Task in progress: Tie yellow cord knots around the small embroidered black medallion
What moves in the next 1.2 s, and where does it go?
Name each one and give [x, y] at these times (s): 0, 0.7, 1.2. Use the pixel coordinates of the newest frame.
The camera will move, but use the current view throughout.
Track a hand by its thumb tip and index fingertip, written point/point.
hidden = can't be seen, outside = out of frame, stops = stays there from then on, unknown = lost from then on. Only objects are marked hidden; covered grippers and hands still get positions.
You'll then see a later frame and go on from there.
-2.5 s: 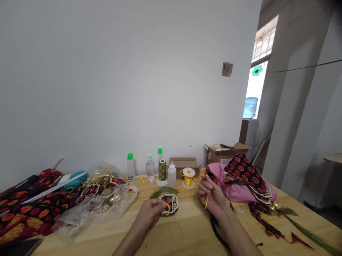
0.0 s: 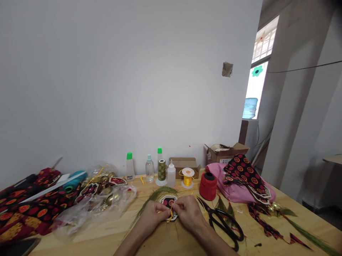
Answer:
right hand: [174, 204]/[178, 216] [177, 197]/[182, 209] [177, 199]/[180, 206]

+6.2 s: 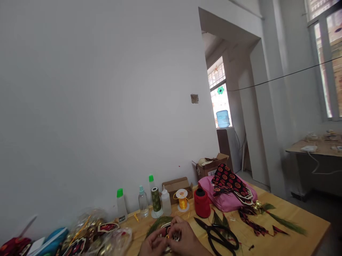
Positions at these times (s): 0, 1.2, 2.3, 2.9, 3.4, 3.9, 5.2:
yellow cord: [168, 236] [169, 238] [173, 238] [173, 242] [173, 237] [177, 234] [175, 239]
left hand: [168, 237]/[168, 230] [169, 238]/[169, 231] [169, 241]/[169, 240] [170, 241]/[172, 239] [170, 241]/[173, 241] [171, 240]/[171, 241] [173, 243]/[174, 244]
right hand: [169, 241]/[167, 241] [172, 240]/[171, 239] [177, 231]/[175, 237] [171, 240]/[170, 239] [172, 225]/[169, 242] [179, 213]/[180, 233] [176, 214]/[180, 235]

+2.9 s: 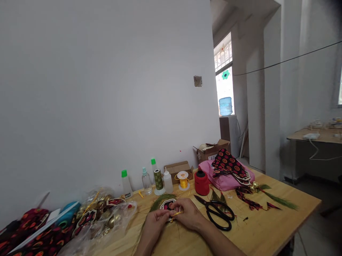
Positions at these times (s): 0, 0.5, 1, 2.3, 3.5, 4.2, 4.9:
embroidered black medallion with green tassel: [168, 209] [169, 209] [170, 211] [171, 211] [173, 215] stops
yellow cord: [174, 214] [174, 210] [178, 207] [176, 211] stops
right hand: [172, 213]/[171, 211] [173, 201]/[170, 213] [179, 190]/[180, 207] [177, 192]/[180, 209] [178, 189]/[184, 204] [175, 195]/[182, 206] [177, 193]/[183, 205]

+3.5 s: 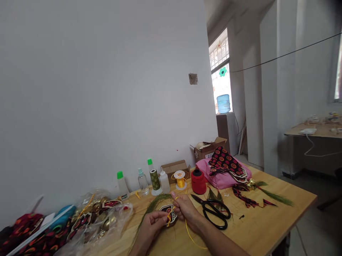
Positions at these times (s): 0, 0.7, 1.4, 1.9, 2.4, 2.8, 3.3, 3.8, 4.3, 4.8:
left hand: [169, 217]/[170, 216] [167, 216]/[169, 216] [169, 218]/[172, 215] [172, 222]/[172, 227] [172, 220]/[172, 226] [171, 220]/[172, 228] [172, 222]/[174, 227] [170, 221]/[172, 226] stops
right hand: [173, 189]/[179, 204] [169, 196]/[177, 207] [172, 193]/[179, 206] [171, 195]/[179, 206] [170, 197]/[178, 209] [170, 200]/[179, 209] [170, 199]/[178, 210] [170, 202]/[179, 212] [169, 207]/[178, 217] [170, 202]/[178, 212]

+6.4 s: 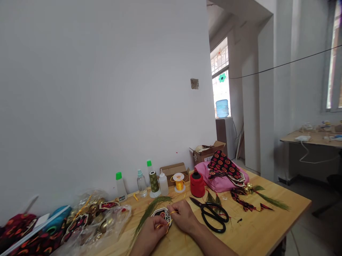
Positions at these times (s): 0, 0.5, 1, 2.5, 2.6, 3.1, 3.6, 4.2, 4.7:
yellow cord: [169, 216] [170, 212] [170, 215] [166, 223] [166, 221] [166, 220] [161, 217] [163, 217] [164, 218]
left hand: [167, 227]/[169, 230] [170, 224]/[171, 230] [170, 229]/[170, 233] [167, 217]/[168, 223] [167, 219]/[169, 219] [167, 217]/[170, 218] [161, 214]/[162, 217] [164, 215]/[166, 221] [165, 214]/[164, 224]
right hand: [170, 206]/[177, 219] [170, 200]/[178, 212] [170, 206]/[177, 217] [168, 214]/[165, 219] [169, 212]/[167, 217] [170, 211]/[170, 218] [168, 209]/[166, 215] [163, 218]/[157, 214] [168, 220]/[161, 218]

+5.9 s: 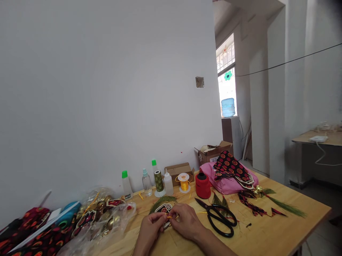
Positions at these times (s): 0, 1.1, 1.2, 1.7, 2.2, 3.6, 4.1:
right hand: [173, 217]/[170, 218] [171, 214]/[168, 217] [171, 212]/[169, 216] [168, 216]/[165, 217] [168, 215]/[166, 215] [177, 198]/[177, 203] [173, 211]/[171, 216]

